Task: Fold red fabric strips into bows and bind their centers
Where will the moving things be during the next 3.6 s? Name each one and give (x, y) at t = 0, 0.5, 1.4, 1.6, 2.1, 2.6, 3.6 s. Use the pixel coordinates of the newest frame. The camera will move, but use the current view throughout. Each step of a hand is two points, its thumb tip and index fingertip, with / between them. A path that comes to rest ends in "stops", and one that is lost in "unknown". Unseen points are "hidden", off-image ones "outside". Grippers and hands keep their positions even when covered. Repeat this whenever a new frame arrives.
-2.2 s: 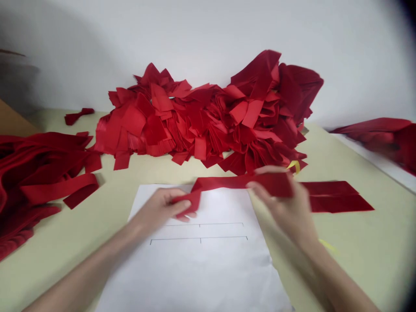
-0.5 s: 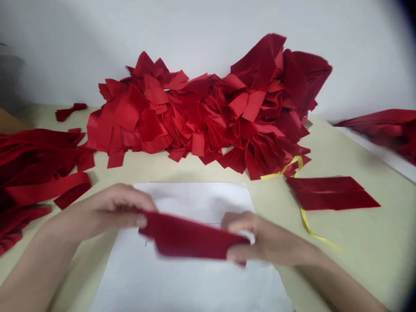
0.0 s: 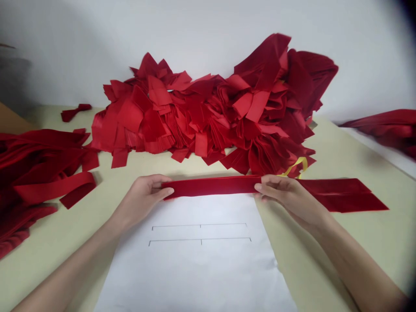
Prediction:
left hand: (175, 188)/(176, 183) (176, 192)/(181, 184) (177, 192)/(182, 186) (178, 192)/(183, 187) (177, 194)/(183, 193) (175, 189)/(177, 184) (172, 186)/(174, 183)
right hand: (254, 186)/(260, 192) (259, 185)/(268, 188) (260, 174)/(257, 180) (259, 174)/(257, 181) (238, 176)/(242, 180) (250, 170)/(246, 174) (256, 172)/(257, 179)

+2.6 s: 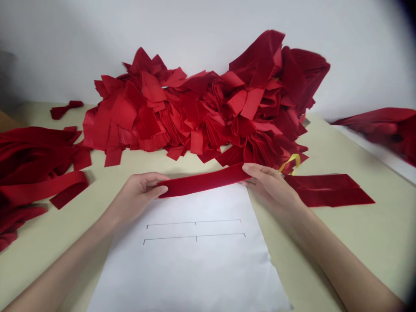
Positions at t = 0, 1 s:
right hand: (244, 166)/(241, 170) (250, 169)/(251, 175)

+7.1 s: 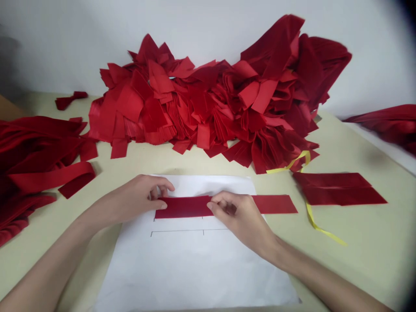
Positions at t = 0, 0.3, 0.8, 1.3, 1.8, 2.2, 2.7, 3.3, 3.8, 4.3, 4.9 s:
left hand: (167, 202)/(173, 195) (168, 197)/(172, 192) (159, 215)/(162, 201) (164, 207)/(164, 198) (163, 203)/(161, 197) stops
right hand: (211, 203)/(216, 214) (210, 203)/(216, 214) (211, 204)/(218, 215) (211, 205)/(215, 215) (211, 203)/(217, 214) (212, 205)/(217, 215) (211, 207)/(218, 215) (212, 206)/(219, 216) (254, 192)/(254, 192) (278, 201)/(286, 200) (224, 202)/(217, 187)

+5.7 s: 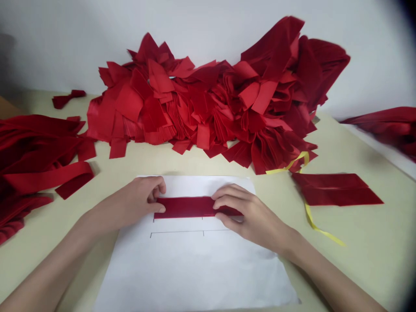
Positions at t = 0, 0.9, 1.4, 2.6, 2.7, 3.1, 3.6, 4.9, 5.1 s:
left hand: (162, 205)/(160, 198) (162, 205)/(159, 198) (161, 205)/(159, 197) (162, 205)/(159, 198) (162, 205)/(159, 198) (163, 205)/(160, 197) (195, 209)/(199, 219) (191, 213)/(201, 228) (192, 213)/(201, 225)
right hand: (220, 211)/(216, 212) (212, 215)/(209, 218) (244, 190)/(235, 187) (222, 215)/(213, 213) (215, 219)/(206, 216) (212, 216)/(205, 217) (212, 216)/(204, 216) (243, 212)/(233, 201) (243, 214)/(230, 201)

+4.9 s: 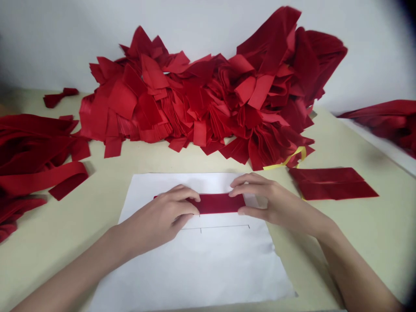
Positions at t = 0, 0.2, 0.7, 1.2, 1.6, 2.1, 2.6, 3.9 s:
left hand: (188, 211)/(198, 225) (188, 210)/(198, 222) (189, 212)/(199, 213) (190, 210)/(198, 219) (192, 207)/(196, 220) (190, 207)/(195, 218) (190, 206)/(188, 224) (189, 206)/(184, 226)
right hand: (241, 208)/(230, 198) (240, 211)/(227, 197) (237, 210)/(224, 197) (242, 195)/(236, 196) (241, 198)/(239, 197) (246, 204)/(248, 206) (219, 191)/(213, 194) (199, 198)/(202, 203)

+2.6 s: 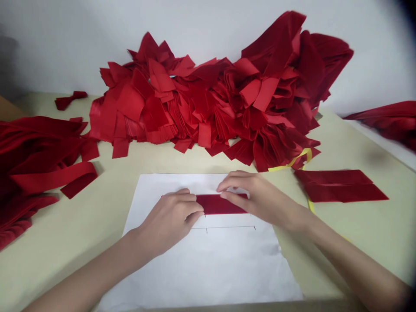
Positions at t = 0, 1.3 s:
right hand: (225, 192)/(219, 195) (205, 199)/(208, 204)

